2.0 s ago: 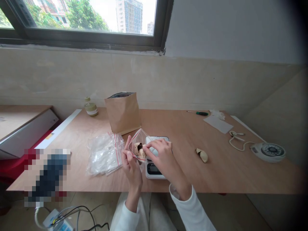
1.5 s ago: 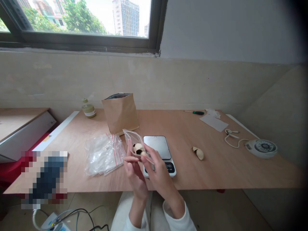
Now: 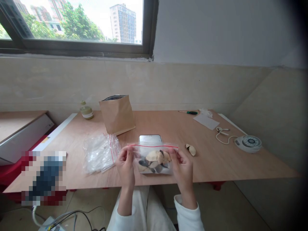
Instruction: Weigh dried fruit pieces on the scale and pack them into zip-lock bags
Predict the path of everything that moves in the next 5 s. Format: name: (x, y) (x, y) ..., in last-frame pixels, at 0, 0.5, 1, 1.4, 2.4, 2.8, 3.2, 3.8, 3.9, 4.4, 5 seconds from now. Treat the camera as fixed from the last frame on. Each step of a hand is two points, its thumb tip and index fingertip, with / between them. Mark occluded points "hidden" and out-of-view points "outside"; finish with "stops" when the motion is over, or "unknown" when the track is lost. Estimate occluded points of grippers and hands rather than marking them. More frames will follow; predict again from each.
clear zip-lock bag with red seal: (153, 159) (158, 164) (153, 160) (145, 157) (140, 155) (140, 156) (141, 158) (143, 160) (143, 158) (141, 157) (140, 156)
left hand: (131, 148)/(135, 150) (135, 152)/(135, 154) (131, 152)/(132, 153) (126, 151)/(127, 151) (129, 144)/(129, 145) (132, 147)/(133, 147) (134, 148)/(134, 148) (136, 150)/(135, 150) (133, 149)/(133, 150) (130, 147)/(130, 149) (116, 145)/(124, 149)
right hand: (170, 150)/(166, 151) (178, 154)/(178, 154) (175, 154)/(171, 153) (166, 151)/(167, 142) (139, 143)/(139, 148) (137, 146)/(136, 146) (141, 145)/(140, 150) (141, 148)/(141, 151) (142, 148)/(144, 152) (149, 145)/(148, 151) (155, 144)/(152, 148)

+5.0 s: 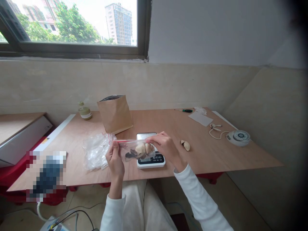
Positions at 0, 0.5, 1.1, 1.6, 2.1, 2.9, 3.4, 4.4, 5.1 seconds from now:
clear zip-lock bag with red seal: (136, 150) (145, 142) (171, 130) stops
brown paper pouch: (115, 115) (115, 115) (115, 115) (119, 113) (118, 115) (123, 126) (123, 127) stops
pale dried fruit slice with dark rind: (185, 146) (185, 146) (185, 146) (161, 134) (150, 135) stops
left hand: (114, 142)/(122, 146) (123, 137)/(130, 138) (114, 135)/(120, 135) (104, 100)/(104, 97) (107, 103)/(108, 101) (121, 133)/(121, 130) (118, 132)/(118, 129) (115, 129)/(115, 127) (115, 129)/(116, 127)
right hand: (150, 140)/(147, 143) (162, 130)/(159, 135) (182, 130)/(188, 127) (160, 137)/(157, 132) (151, 124)/(145, 121) (119, 129)/(117, 132) (127, 134)/(120, 135) (146, 144)/(139, 143) (153, 143)/(146, 137)

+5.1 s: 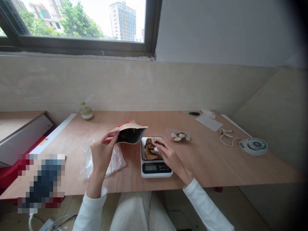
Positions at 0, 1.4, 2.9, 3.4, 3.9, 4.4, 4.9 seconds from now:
clear zip-lock bag with red seal: hidden hidden (140, 132) (122, 139) (125, 146) (136, 142) (134, 153)
brown paper pouch: (130, 132) (119, 115) stops
small dark-edged dried fruit piece: (157, 144) (162, 150) (162, 150) (162, 150) (165, 149) (137, 144) hidden
left hand: (119, 134)/(119, 132) (109, 133)/(107, 132) (138, 153)/(138, 151) (121, 143)/(119, 146) (126, 145)/(126, 149) (135, 148)/(133, 138) (129, 147)/(130, 143)
right hand: (160, 150)/(152, 143) (183, 148)/(177, 150) (144, 147)/(144, 152) (164, 148)/(162, 146) (167, 149)/(163, 146) (141, 143)/(138, 140) (149, 144)/(146, 144)

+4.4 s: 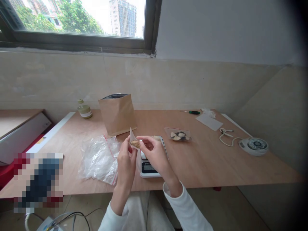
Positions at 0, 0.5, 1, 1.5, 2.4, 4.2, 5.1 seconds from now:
clear zip-lock bag with red seal: (134, 141) (133, 153) (131, 150) (131, 150) (133, 150) (130, 150) (141, 150)
pale dried fruit slice with dark rind: (156, 139) (156, 139) (156, 139) (156, 139) hidden (149, 127) hidden
handful of brown dried fruit pieces: (149, 149) (149, 149) (149, 148) (150, 145) (149, 140) (131, 152) (140, 155)
left hand: (134, 147)/(132, 137) (128, 147)/(128, 142) (126, 143)/(127, 146) (125, 143)/(127, 141) (125, 144)/(127, 146) (121, 145)/(123, 148) (118, 152)/(121, 150)
right hand: (140, 143)/(136, 140) (148, 144)/(145, 143) (148, 157)/(148, 152) (150, 153)/(150, 150) (149, 138)/(146, 133) (150, 133)/(150, 126) (149, 151)/(144, 140)

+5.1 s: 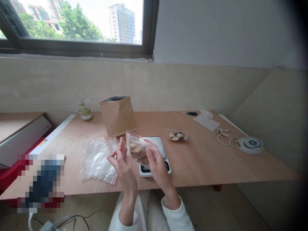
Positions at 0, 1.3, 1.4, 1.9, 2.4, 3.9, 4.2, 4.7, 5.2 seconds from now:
clear zip-lock bag with red seal: (141, 150) (156, 165) (156, 164) (154, 166) (153, 165) (155, 163) (155, 159) (152, 151) (162, 151)
handful of brown dried fruit pieces: (140, 154) (156, 169) (156, 165) (155, 169) (154, 167) (156, 165) (157, 161) (154, 154) (164, 156)
left hand: (119, 151)/(121, 149) (135, 155)/(137, 155) (135, 156)/(137, 156) (132, 158)/(133, 158) (133, 161)/(133, 160) (144, 155)/(144, 154) (142, 153)/(143, 151) (137, 144)/(137, 144) (144, 140)/(149, 141)
right hand: (148, 149)/(143, 140) (182, 155)/(176, 154) (182, 155)/(177, 154) (180, 156)/(174, 155) (168, 157)/(170, 142) (160, 150)/(157, 157) (164, 147)/(161, 153) (169, 143)/(165, 146) (182, 136)/(178, 142)

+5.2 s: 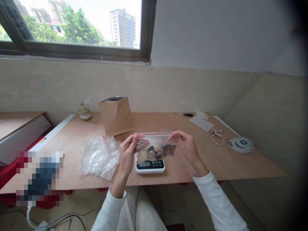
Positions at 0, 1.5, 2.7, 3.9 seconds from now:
clear zip-lock bag with red seal: (155, 147) (177, 143) stops
brown paper pouch: (116, 116) (123, 132) stops
handful of brown dried fruit pieces: (157, 151) (178, 144) stops
left hand: (138, 136)/(144, 138) (113, 135)/(114, 132) (119, 139)/(120, 136) (111, 131)/(111, 129)
right hand: (174, 134)/(170, 140) (128, 147)/(124, 148) (128, 140)/(123, 138) (151, 139)/(148, 136)

